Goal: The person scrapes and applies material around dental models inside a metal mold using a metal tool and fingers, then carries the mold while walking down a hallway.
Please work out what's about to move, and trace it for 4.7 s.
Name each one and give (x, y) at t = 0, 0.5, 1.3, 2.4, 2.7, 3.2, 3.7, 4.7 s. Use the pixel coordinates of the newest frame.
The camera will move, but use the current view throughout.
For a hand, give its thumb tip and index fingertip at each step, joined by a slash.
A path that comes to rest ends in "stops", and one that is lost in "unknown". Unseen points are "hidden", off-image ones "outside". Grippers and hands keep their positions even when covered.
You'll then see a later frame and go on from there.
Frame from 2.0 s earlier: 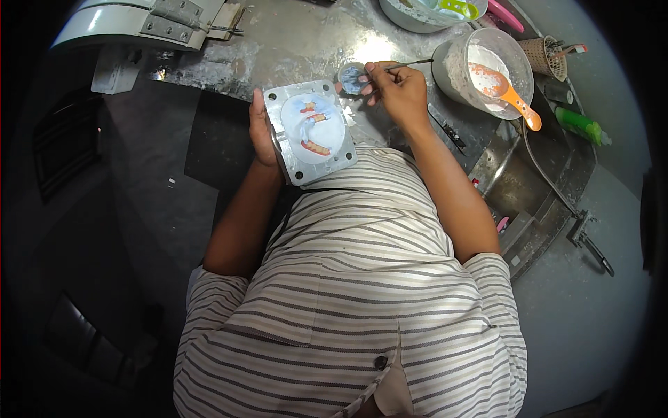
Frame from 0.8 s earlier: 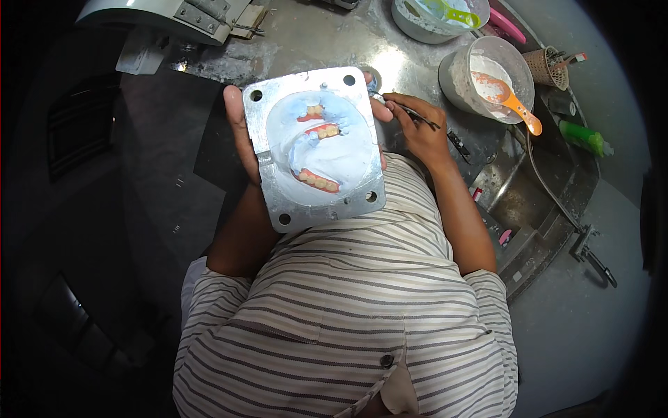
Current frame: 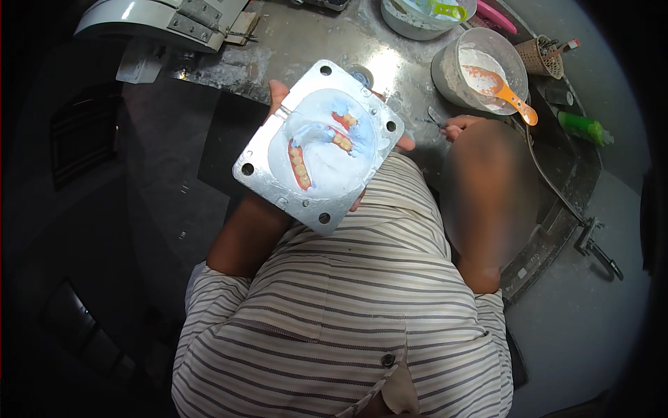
square metal mold with dental models: (318, 146) (310, 126) (402, 153) (386, 153) (404, 145) (444, 165) (424, 162) (422, 149)
thin metal spatula tool: (443, 125) (431, 133) hidden hidden hidden hidden hidden hidden
left hand: (276, 78)/(374, 91) (307, 71)/(370, 76) (370, 69)/(437, 110) (364, 70)/(434, 111) (385, 44)/(490, 135) (426, 215)/(456, 81) (422, 224)/(435, 78) (373, 179)/(434, 58)
right hand: (448, 127)/(450, 122) (538, 188)/(535, 193) (533, 290)/(561, 206) (562, 222)/(564, 213) (535, 236)/(530, 244) (480, 258)/(516, 152) (407, 283)/(451, 171) (533, 231)/(531, 234)

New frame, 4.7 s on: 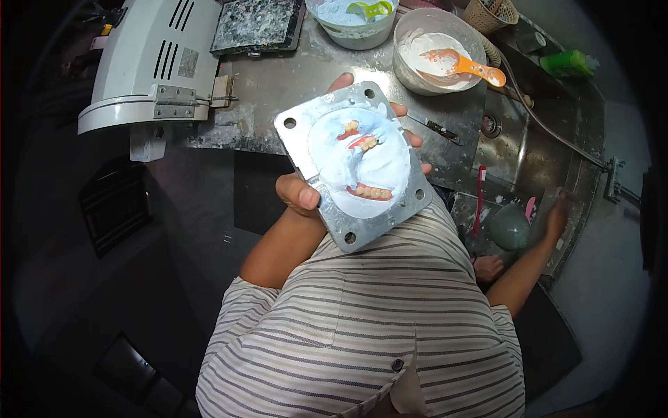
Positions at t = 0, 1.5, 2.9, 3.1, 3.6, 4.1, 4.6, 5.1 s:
square metal mold with dental models: (355, 165) (357, 193) (354, 142) (358, 150) (351, 152) (365, 148) (362, 172) (366, 159)
left hand: (309, 209)/(347, 73) (326, 147)/(375, 142) (347, 121)/(421, 125) (308, 119)/(401, 119) (323, 113)/(409, 125) (323, 108)/(418, 130) (312, 124)/(392, 119) (313, 122)/(379, 105)
right hand: (558, 189)/(558, 193) (436, 291)/(416, 157) (514, 250)/(541, 151) (440, 286)/(451, 174) (582, 174)/(587, 174) (571, 187)/(572, 147) (414, 266)/(425, 167) (407, 258)/(410, 170)

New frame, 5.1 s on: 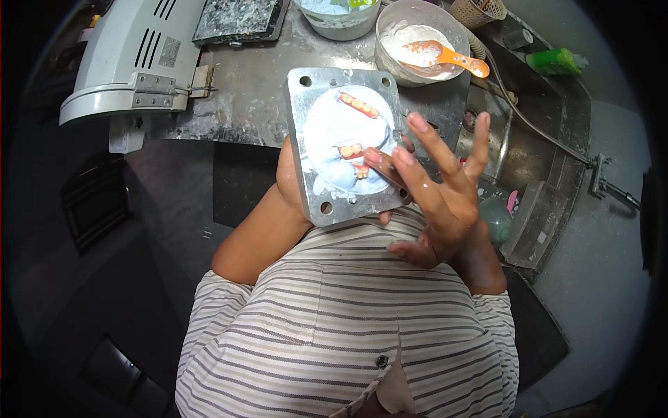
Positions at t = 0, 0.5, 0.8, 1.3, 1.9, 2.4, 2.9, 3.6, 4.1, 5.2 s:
square metal mold with dental models: (347, 144) (335, 148) (336, 148) (358, 154) (335, 157) (342, 161) (344, 147) (330, 144) (337, 132) (319, 124)
left hand: (295, 104)/(363, 89) (288, 102)/(402, 135) (286, 93)/(408, 130) (323, 100)/(416, 142) (322, 94)/(418, 129) (361, 108)/(444, 140) (334, 83)/(431, 131) (318, 84)/(416, 109) (283, 103)/(356, 81) (280, 82)/(358, 60)
right hand: (388, 245)/(393, 153) (582, 163)/(589, 156) (554, 191)/(551, 196) (463, 280)/(498, 124) (561, 165)/(569, 170) (532, 199)/(534, 200) (556, 179)/(554, 181) (595, 183)/(587, 164) (406, 237)/(426, 96) (526, 170)/(551, 112)

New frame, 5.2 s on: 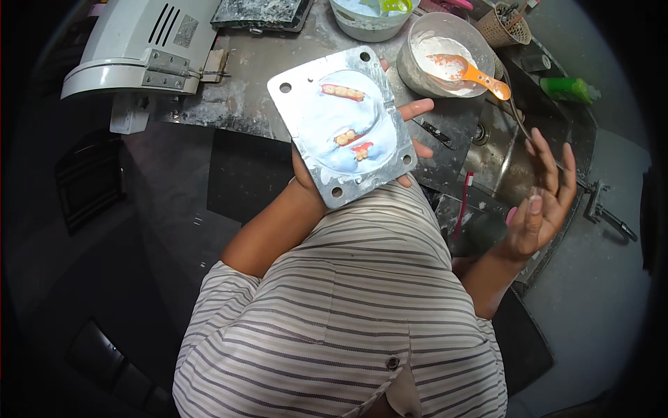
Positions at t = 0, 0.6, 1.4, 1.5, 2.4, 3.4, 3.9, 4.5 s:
square metal mold with dental models: (343, 125) (334, 134) (337, 134) (339, 134) (366, 140) (363, 138) (347, 132) (237, 136)
left hand: (308, 77)/(390, 67) (325, 73)/(397, 61) (328, 81)/(396, 71) (326, 81)/(396, 71) (318, 102)/(398, 97) (325, 100)/(400, 101) (301, 92)/(386, 88) (215, 119)/(266, 90)
right hand: (539, 196)/(564, 144) (560, 200)/(580, 164) (554, 199)/(574, 165) (553, 199)/(573, 165) (391, 176)/(428, 99) (400, 168)/(423, 92) (519, 138)/(553, 106) (552, 222)/(542, 225)

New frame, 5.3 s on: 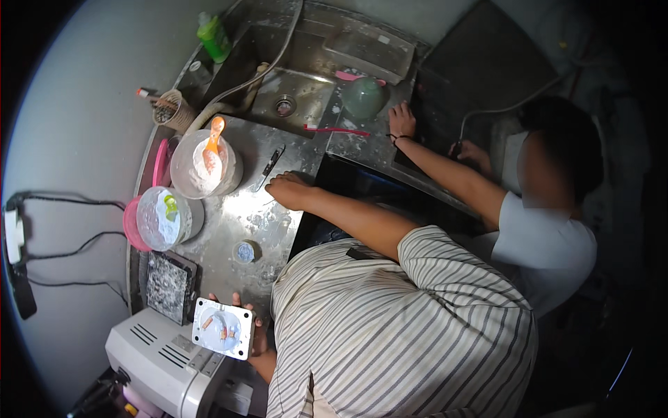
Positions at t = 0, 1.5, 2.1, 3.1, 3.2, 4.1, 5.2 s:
square metal mold with dental models: (222, 328) hidden hidden (231, 310) (230, 313) outside outside
thin metal spatula tool: (273, 185) outside hidden hidden (267, 61) hidden outside
right hand: (279, 194)/(274, 193) outside (285, 39)/(282, 44) (269, 65)/(267, 76) (269, 62)/(259, 81) (263, 329)/(270, 335) outside/(298, 411)

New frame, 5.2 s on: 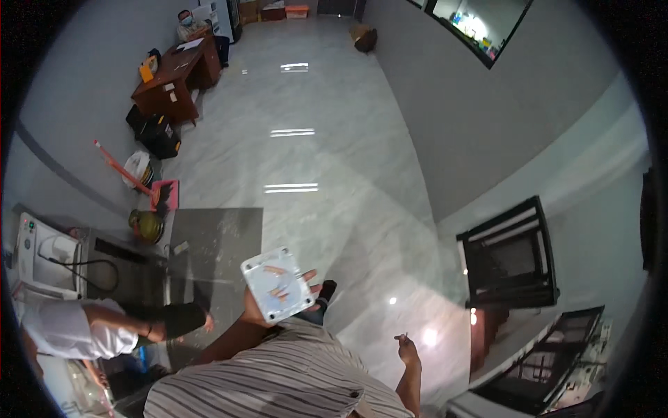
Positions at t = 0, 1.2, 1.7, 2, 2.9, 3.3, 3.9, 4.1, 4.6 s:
square metal mold with dental models: (278, 285) (329, 77) (318, 43) (317, 34) (298, 12) (304, 4) outside stops
thin metal spatula tool: (402, 336) (434, 143) hidden hidden hidden hidden hidden hidden hidden
left hand: (254, 263)/(294, 257) (300, 73)/(327, 63) (296, 40)/(318, 35) (297, 34)/(315, 28) (287, 11)/(298, 8) (291, 4)/(302, 1) outside outside outside
right hand: (402, 333)/(394, 337) (430, 140)/(427, 147) (382, 140)/(385, 149) (372, 103)/(377, 112) (358, 79)/(361, 85) (356, 67)/(359, 69) (350, 39)/(351, 40) (353, 50)/(353, 52) (355, 36)/(357, 38)

